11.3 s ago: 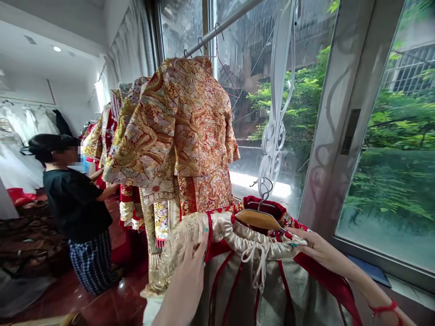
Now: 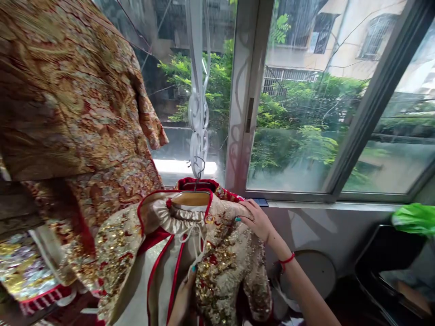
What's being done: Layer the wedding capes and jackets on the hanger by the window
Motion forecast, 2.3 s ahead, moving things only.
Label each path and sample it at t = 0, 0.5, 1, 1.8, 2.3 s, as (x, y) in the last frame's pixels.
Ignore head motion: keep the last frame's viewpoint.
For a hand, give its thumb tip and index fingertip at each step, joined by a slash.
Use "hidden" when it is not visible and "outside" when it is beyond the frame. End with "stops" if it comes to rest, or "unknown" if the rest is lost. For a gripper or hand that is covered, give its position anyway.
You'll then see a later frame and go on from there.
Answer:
cream and gold sequined jacket with red trim: (216, 261) (226, 236) (170, 268) (156, 267) (167, 288)
left hand: (198, 262)/(206, 268) (107, 286)/(100, 276) (189, 287)/(171, 271) (161, 282)/(151, 263) (191, 297)/(194, 270)
right hand: (238, 215)/(236, 204) (229, 252)/(227, 241) (216, 264)/(206, 250) (223, 201)/(221, 198) (221, 208)/(223, 214)

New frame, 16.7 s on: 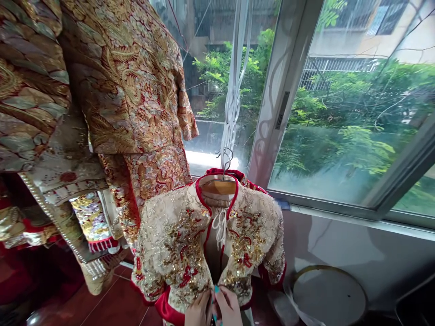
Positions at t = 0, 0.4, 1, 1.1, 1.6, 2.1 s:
cream and gold sequined jacket with red trim: (200, 252) (208, 251) (209, 249) (208, 249) (209, 244) (212, 245)
left hand: (205, 301)/(213, 297) (212, 289)/(209, 281) (213, 273)/(214, 265) (213, 270)/(215, 263) (212, 264)/(213, 259) (145, 238)/(141, 237)
right hand: (218, 285)/(213, 302) (221, 266)/(218, 281) (222, 246)/(218, 260) (221, 234)/(218, 248) (223, 204)/(220, 220) (276, 214)/(273, 208)

